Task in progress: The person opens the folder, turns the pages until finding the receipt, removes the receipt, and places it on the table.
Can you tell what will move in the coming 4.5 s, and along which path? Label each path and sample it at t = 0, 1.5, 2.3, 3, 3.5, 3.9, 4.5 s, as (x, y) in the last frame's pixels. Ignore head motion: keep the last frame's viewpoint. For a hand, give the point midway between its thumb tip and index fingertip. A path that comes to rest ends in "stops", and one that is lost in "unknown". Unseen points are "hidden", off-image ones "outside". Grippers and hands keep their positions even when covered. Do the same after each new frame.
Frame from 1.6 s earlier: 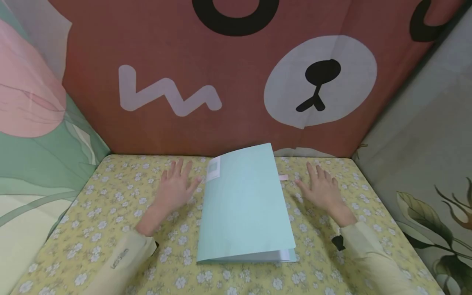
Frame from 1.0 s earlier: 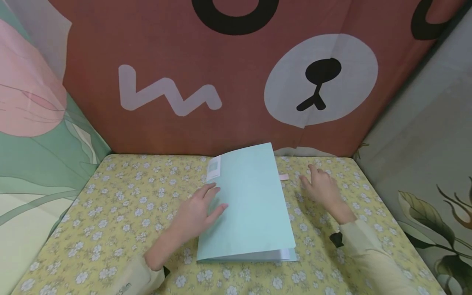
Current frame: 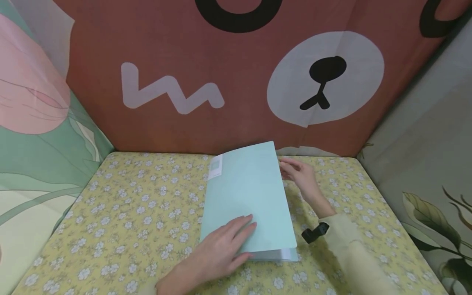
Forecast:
mint green folder: (248, 204) (215, 205) (205, 207) stops
left hand: (257, 241) (197, 221) (139, 218) (201, 228) (219, 235) (220, 237) (219, 240)
right hand: (284, 162) (279, 162) (283, 168) (285, 175) (280, 177) (279, 172) (278, 167)

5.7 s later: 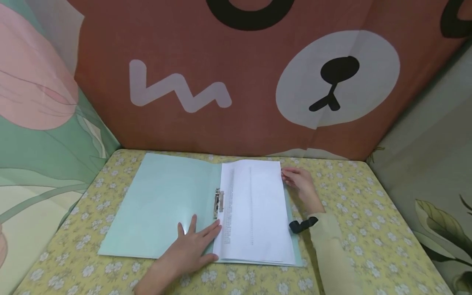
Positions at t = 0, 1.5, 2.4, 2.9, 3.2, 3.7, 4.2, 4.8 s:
white sheet with sideways print: (254, 211) (257, 208) (246, 201) (238, 194) (235, 193) (208, 199) (204, 204) (191, 204)
right hand: (285, 170) (280, 167) (269, 165) (263, 168) (261, 169) (265, 165) (275, 161) (285, 159)

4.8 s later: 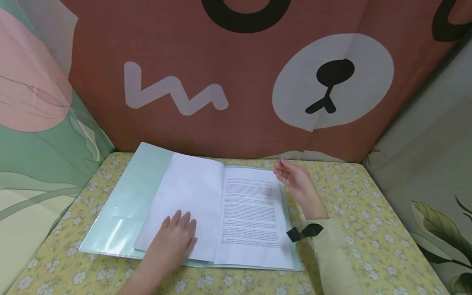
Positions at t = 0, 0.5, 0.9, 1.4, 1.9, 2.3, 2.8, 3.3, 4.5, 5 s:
left hand: (197, 233) (189, 231) (190, 231) (195, 231) (210, 238) (215, 243) (216, 246) unknown
right hand: (282, 161) (286, 162) (287, 163) (290, 167) (286, 173) (286, 173) (284, 171) (278, 173) (276, 172) (273, 167)

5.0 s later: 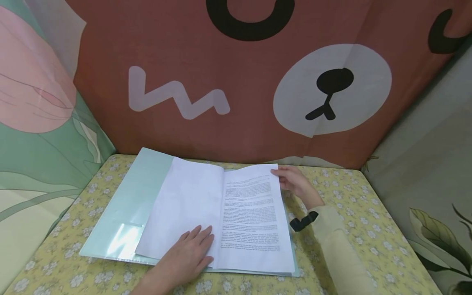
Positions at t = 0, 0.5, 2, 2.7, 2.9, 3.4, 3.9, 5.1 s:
white sheet with dense paragraphs: (252, 217) (250, 213) (214, 208) (201, 205) (200, 205) (197, 210) (193, 213) (191, 213)
left hand: (214, 250) (218, 253) (197, 220) (175, 218) (174, 219) (166, 226) (163, 229) (167, 230)
right hand: (272, 171) (264, 164) (238, 154) (246, 151) (254, 154) (273, 162) (282, 173) (283, 177)

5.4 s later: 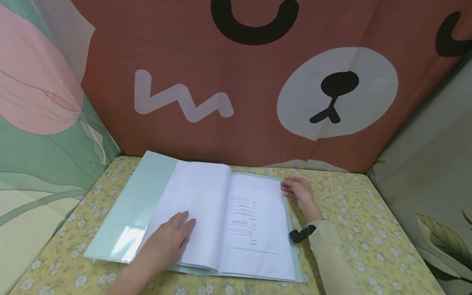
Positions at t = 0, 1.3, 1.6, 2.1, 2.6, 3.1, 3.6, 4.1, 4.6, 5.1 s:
white sheet with printed form: (255, 225) (255, 224) (255, 223) (254, 223) (253, 223) (253, 222) (253, 220) (248, 217) (243, 216) (238, 215)
right hand: (287, 179) (282, 182) (282, 182) (282, 181) (282, 179) (280, 177) (277, 168) (269, 161) (261, 157) (259, 154)

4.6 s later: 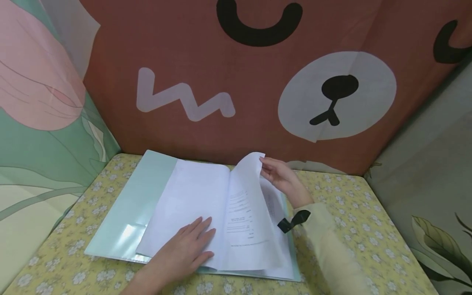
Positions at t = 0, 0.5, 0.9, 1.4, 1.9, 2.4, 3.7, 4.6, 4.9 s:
white sheet with printed form: (247, 214) (243, 213) (235, 211) (222, 210) (218, 211) (210, 211) (198, 213) (194, 215) (195, 216)
left hand: (215, 242) (219, 237) (218, 230) (215, 229) (203, 217) (191, 208) (164, 221) (163, 229) (164, 230)
right hand: (262, 158) (259, 155) (257, 154) (253, 153) (250, 154) (247, 154) (285, 170) (291, 180) (289, 181)

